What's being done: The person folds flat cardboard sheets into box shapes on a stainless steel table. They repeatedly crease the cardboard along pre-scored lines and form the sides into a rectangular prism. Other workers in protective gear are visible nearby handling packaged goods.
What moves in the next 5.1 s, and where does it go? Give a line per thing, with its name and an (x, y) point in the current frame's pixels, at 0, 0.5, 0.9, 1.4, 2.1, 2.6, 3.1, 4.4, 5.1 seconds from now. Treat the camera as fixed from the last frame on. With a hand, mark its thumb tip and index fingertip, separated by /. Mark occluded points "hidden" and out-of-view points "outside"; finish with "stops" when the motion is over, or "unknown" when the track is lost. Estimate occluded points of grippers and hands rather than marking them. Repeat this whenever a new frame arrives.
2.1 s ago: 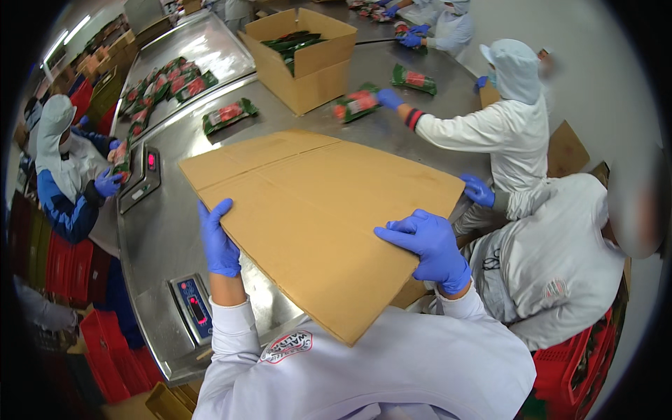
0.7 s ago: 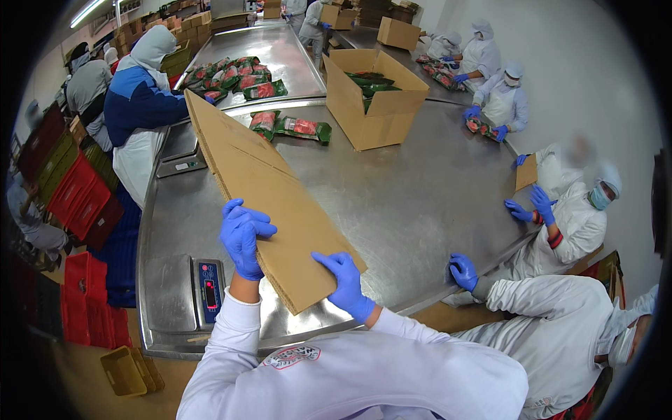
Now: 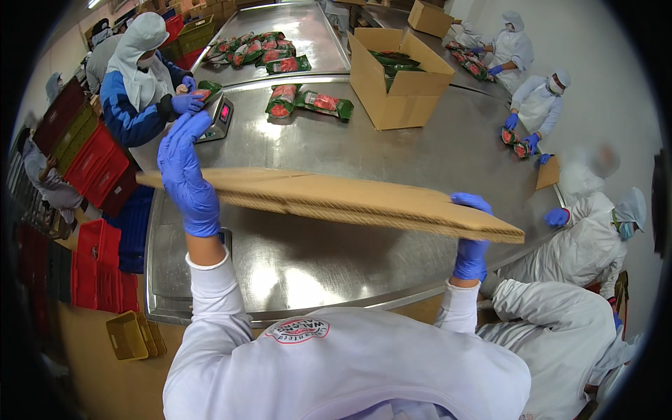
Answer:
flattened brown cardboard box: (331, 199) (357, 175) (365, 208) (380, 216) (329, 243) (315, 296) (324, 292) (318, 282) (321, 279)
left hand: (193, 148)/(216, 128) (268, 150)/(255, 108) (272, 167)/(273, 194) (264, 191)/(263, 226) (211, 194)/(211, 236) (220, 272)/(222, 303) (230, 266)/(230, 304) (234, 258)/(229, 288) (237, 255)/(234, 284)
right hand: (467, 214)/(457, 204) (475, 221)/(479, 211) (495, 219)/(498, 208) (481, 165)/(478, 166) (487, 164)/(474, 184) (511, 227)/(488, 235) (511, 230)/(490, 237) (507, 223)/(487, 232) (507, 221)/(488, 230)

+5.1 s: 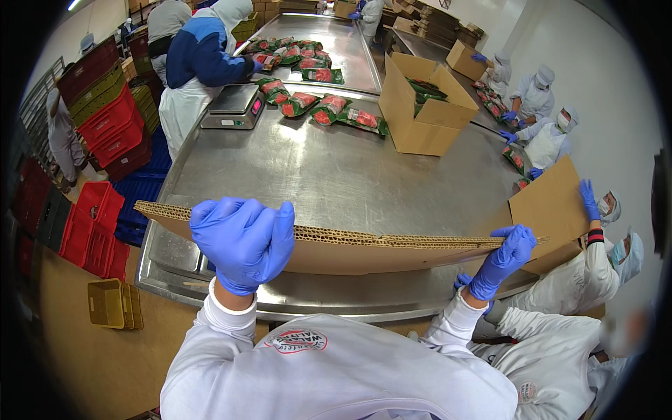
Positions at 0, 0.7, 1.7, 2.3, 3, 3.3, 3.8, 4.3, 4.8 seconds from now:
flattened brown cardboard box: (352, 250) (353, 251) (356, 251) (367, 235) (356, 124) (291, 181) (341, 158) (322, 135) (353, 123)
left hand: (283, 203)/(271, 233) (282, 205)/(270, 233) (273, 206)/(264, 233) (273, 169)/(264, 197) (286, 204)/(261, 182) (232, 169)/(231, 164) (314, 117)/(309, 115) (306, 82)/(304, 81) (325, 72)/(321, 68)
right hand: (517, 226)/(499, 236) (516, 224)/(497, 230) (515, 225)/(500, 218) (461, 244)/(491, 222) (450, 164)/(449, 178) (363, 185)/(367, 189) (389, 191)/(387, 194) (358, 184)/(361, 183) (387, 174)/(387, 171)

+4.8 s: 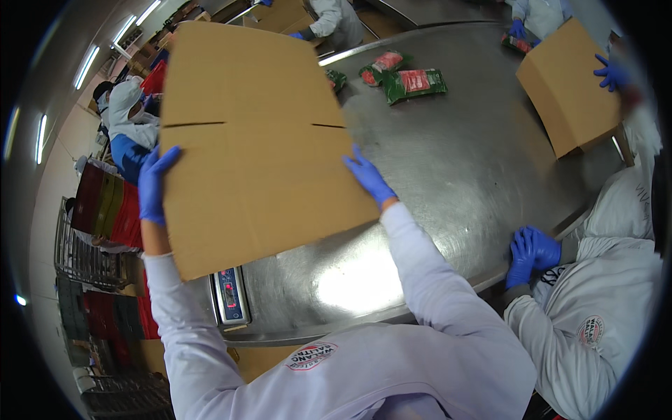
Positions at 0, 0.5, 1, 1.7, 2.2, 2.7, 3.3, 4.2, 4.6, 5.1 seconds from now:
flattened brown cardboard box: (260, 147) (300, 122) (397, 102) (205, 219) (179, 238) (186, 219) (283, 147) (288, 123) (219, 150) (307, 120)
green and red food packet: (415, 84) (415, 84) (450, 73) hidden hidden hidden hidden hidden hidden hidden
green and red food packet: (383, 67) (383, 67) (455, 43) hidden hidden hidden hidden hidden hidden hidden
green and red food packet: (334, 81) (351, 81) (437, 50) hidden hidden hidden hidden hidden hidden hidden
green and red food packet: hidden hidden hidden hidden (247, 191) (247, 191) (342, 126) hidden hidden hidden
left hand: (179, 148)/(182, 137) (240, 107)/(244, 104) (350, 76)/(350, 73) (122, 203)/(126, 186) (129, 243)/(132, 232) (140, 224)/(141, 211) (229, 142)/(232, 136) (226, 104)/(227, 100) (168, 142)/(169, 137) (257, 102)/(259, 97)
right hand: (346, 161)/(353, 149) (340, 171)/(337, 144) (444, 156)/(438, 135) (281, 259)/(249, 242) (228, 287)/(203, 272) (239, 270)/(213, 253) (322, 201)/(299, 180) (355, 167)/(331, 143) (260, 187)/(241, 167) (330, 169)/(326, 149)

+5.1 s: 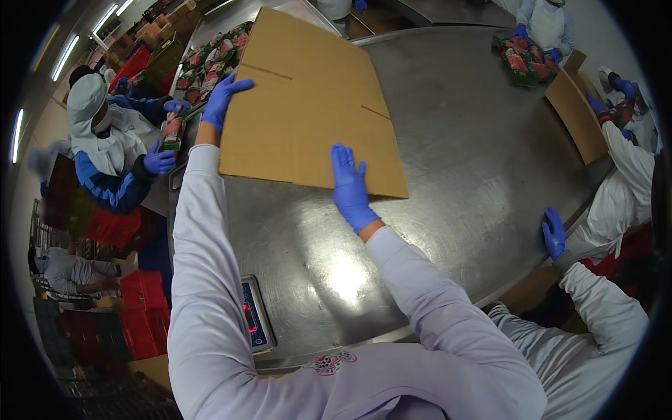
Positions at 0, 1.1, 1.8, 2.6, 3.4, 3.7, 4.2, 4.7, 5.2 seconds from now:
flattened brown cardboard box: (310, 110) (298, 105) (458, 107) (374, 83) (448, 158) (445, 221) (433, 264) (412, 175) (258, 145)
left hand: (244, 82)/(247, 75) (233, 61)/(237, 51) (449, 59)/(440, 53) (339, 40)/(334, 34) (468, 168)/(446, 119) (475, 300)/(393, 252) (505, 364)/(496, 353) (371, 352)/(343, 350) (291, 349)/(259, 335)
right hand: (336, 175)/(332, 149) (327, 165)/(326, 138) (515, 183)/(513, 154) (427, 143)/(425, 121) (506, 242)/(509, 216) (537, 269)/(537, 251) (563, 390)/(593, 368) (525, 286)/(522, 261) (496, 197)/(435, 123)

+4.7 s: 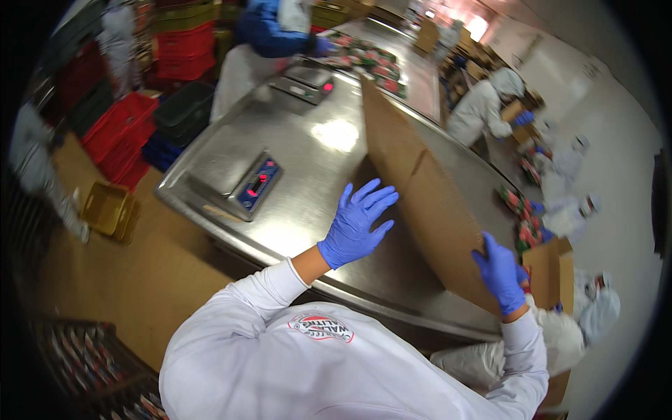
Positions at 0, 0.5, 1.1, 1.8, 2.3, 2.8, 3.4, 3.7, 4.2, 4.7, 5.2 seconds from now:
flattened brown cardboard box: (430, 199) (389, 118) (314, 172) (348, 192) (413, 242) (468, 269) stops
left hand: (390, 226)/(396, 198) (293, 218)/(259, 201) (285, 193)/(279, 179) (327, 226)/(325, 211) (393, 290)/(399, 271) (411, 320)/(409, 303) (327, 340)/(323, 334) (309, 337)/(305, 330) (303, 334)/(303, 326) (202, 342)/(199, 340) (226, 300)/(224, 297)
right hand: (476, 254)/(481, 232) (492, 161)/(485, 144) (360, 244)/(362, 212) (414, 250)/(428, 231) (430, 301)/(431, 287) (447, 353)/(446, 348) (376, 409)/(375, 409) (423, 388)/(421, 390) (364, 362)/(364, 364) (329, 336)/(331, 337) (260, 254)/(258, 248)

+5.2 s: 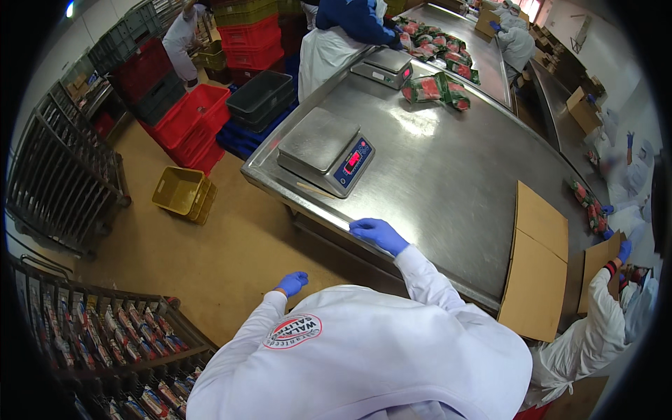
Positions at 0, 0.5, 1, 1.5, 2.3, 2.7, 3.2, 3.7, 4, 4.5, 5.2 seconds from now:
green and red food packet: (424, 89) (424, 89) (384, 67) (451, 95) (493, 107) (505, 120) (547, 161) hidden hidden hidden hidden
left hand: (306, 281)/(304, 278) (276, 298)/(275, 298) (276, 288)/(277, 286) (281, 309)/(286, 306) (266, 222)/(260, 225) (270, 218)/(256, 219) (274, 214)/(259, 217) (281, 211)/(265, 216) (286, 208)/(268, 214) (292, 200)/(276, 208) (282, 288)/(264, 279)
right hand: (356, 232)/(352, 227) (359, 187)/(362, 180) (377, 103)/(379, 91) (432, 111)/(432, 105) (479, 117)/(481, 112) (484, 123)/(486, 115) (531, 165)/(538, 164) (492, 119)/(494, 118) (452, 155)/(454, 149) (448, 202)/(447, 196) (425, 260)/(424, 257)

